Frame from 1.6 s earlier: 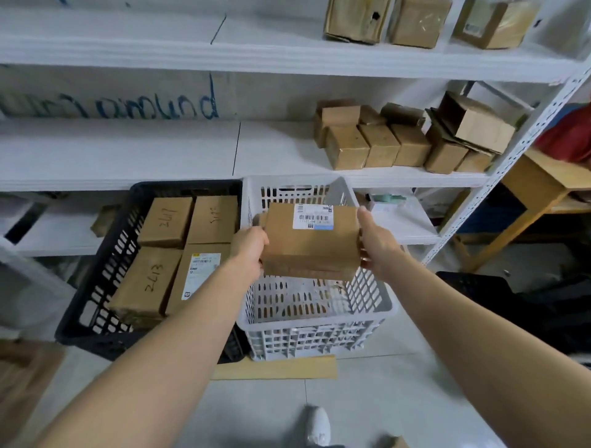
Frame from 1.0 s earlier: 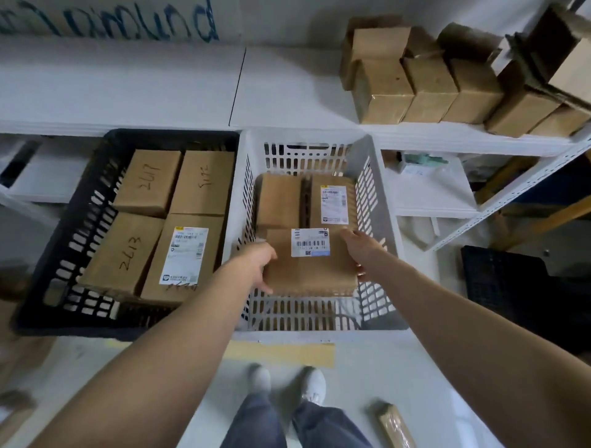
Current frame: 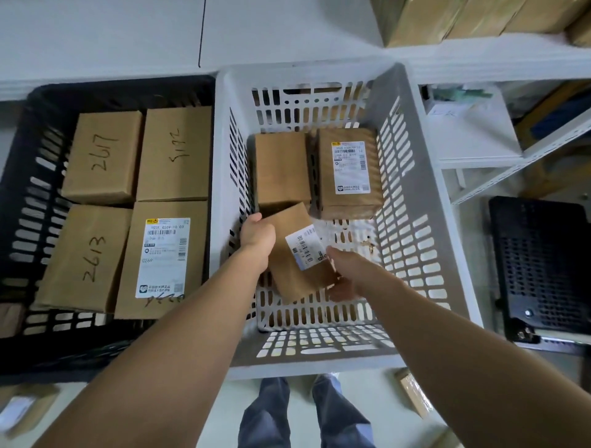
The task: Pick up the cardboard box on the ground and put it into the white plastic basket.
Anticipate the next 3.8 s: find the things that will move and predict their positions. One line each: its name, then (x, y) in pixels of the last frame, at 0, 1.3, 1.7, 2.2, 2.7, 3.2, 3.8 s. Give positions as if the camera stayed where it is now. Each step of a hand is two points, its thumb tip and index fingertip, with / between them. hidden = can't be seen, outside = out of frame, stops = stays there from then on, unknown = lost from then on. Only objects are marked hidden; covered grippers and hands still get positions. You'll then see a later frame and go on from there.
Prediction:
cardboard box with small white and blue label: (297, 251) (285, 276) stops
left hand: (265, 229)/(257, 214) outside unknown
right hand: (326, 247)/(328, 266) outside unknown

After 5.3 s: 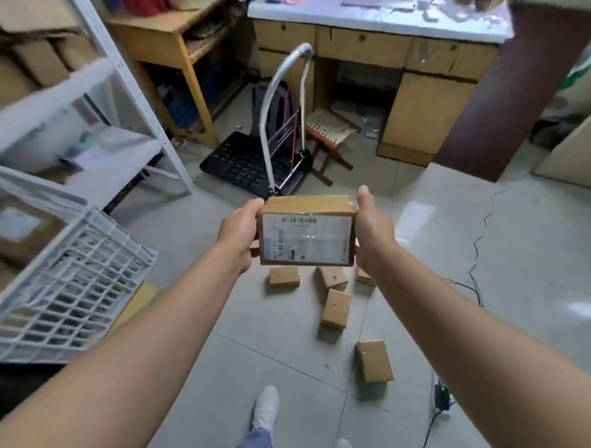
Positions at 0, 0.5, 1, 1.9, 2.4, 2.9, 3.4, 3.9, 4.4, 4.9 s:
taped cardboard box with large white label: (307, 231) (53, 195) outside (25, 246) (54, 261) (39, 254) stops
left hand: (263, 200)/(268, 214) outside outside outside/(3, 233) (32, 250)/(44, 241) outside outside (142, 138)/(145, 141) (336, 253)/(339, 257) (365, 240)/(365, 244)
right hand: (360, 187)/(348, 210) (99, 145)/(105, 167) outside (37, 229)/(37, 232) unknown

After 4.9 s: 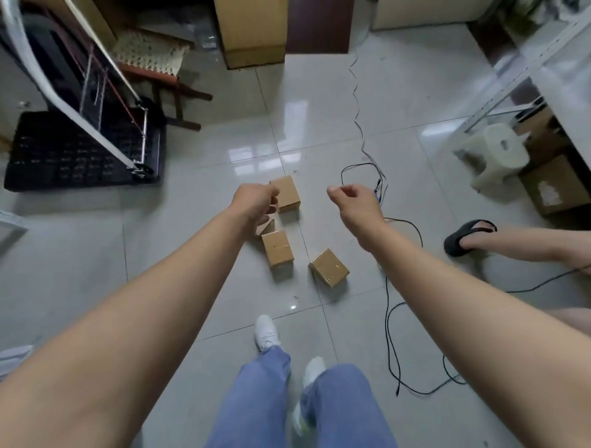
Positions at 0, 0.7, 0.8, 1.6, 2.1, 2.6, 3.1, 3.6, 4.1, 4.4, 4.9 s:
cardboard box with yellow-cornered white label: (329, 268) (329, 268) (329, 268) (319, 257) (321, 243) (282, 166) (117, 118) outside outside outside outside
left hand: (276, 191)/(279, 195) (290, 237)/(287, 238) (290, 244)/(287, 245) (300, 243)/(300, 239) (308, 227)/(310, 234) (254, 154)/(259, 162) (69, 166)/(64, 120) outside unknown
right hand: (330, 184)/(333, 190) (322, 235)/(329, 233) (320, 245)/(328, 242) (313, 260)/(320, 240) (335, 231)/(336, 237) (308, 145)/(304, 158) (153, 53)/(153, 83) outside unknown

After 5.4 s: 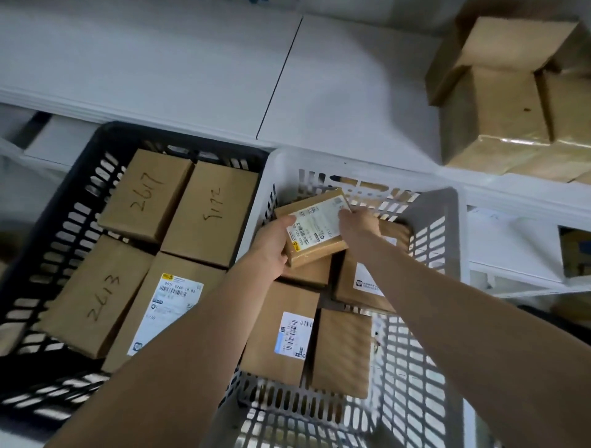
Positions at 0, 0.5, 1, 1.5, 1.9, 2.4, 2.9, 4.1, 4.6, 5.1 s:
left hand: (296, 221)/(298, 222) (297, 212)/(299, 212) (294, 218)/(284, 207) (292, 211)/(286, 202) (321, 183)/(329, 189) unknown
right hand: (346, 212)/(350, 213) (353, 226)/(360, 220) (349, 227)/(352, 238) (336, 237)/(332, 247) (367, 211)/(355, 216) unknown

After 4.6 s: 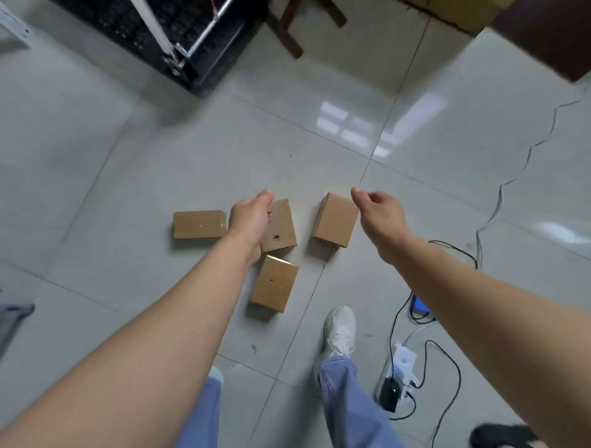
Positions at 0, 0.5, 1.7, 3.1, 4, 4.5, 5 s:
glossy taped cardboard box with dark spot: (279, 226) (275, 224) (248, 159) hidden hidden hidden hidden
left hand: (271, 195)/(275, 204) (278, 229)/(282, 241) (204, 180)/(206, 155) unknown
right hand: (355, 184)/(352, 202) (292, 198)/(300, 193) (275, 105)/(276, 132) unknown

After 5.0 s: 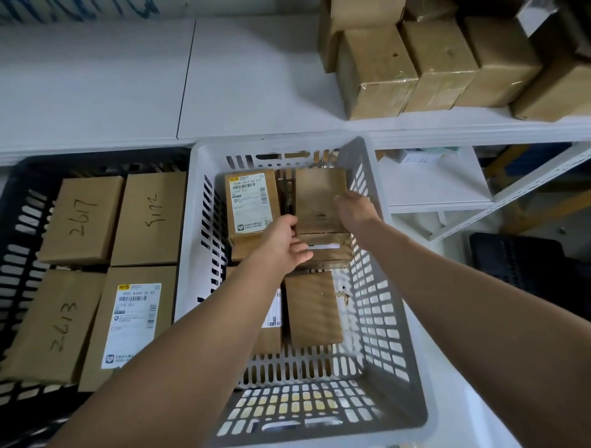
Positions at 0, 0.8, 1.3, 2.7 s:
glossy taped cardboard box with dark spot: (321, 205) (368, 295) hidden hidden
left hand: (299, 221)/(299, 232) outside unknown
right hand: (342, 198)/(336, 198) outside unknown

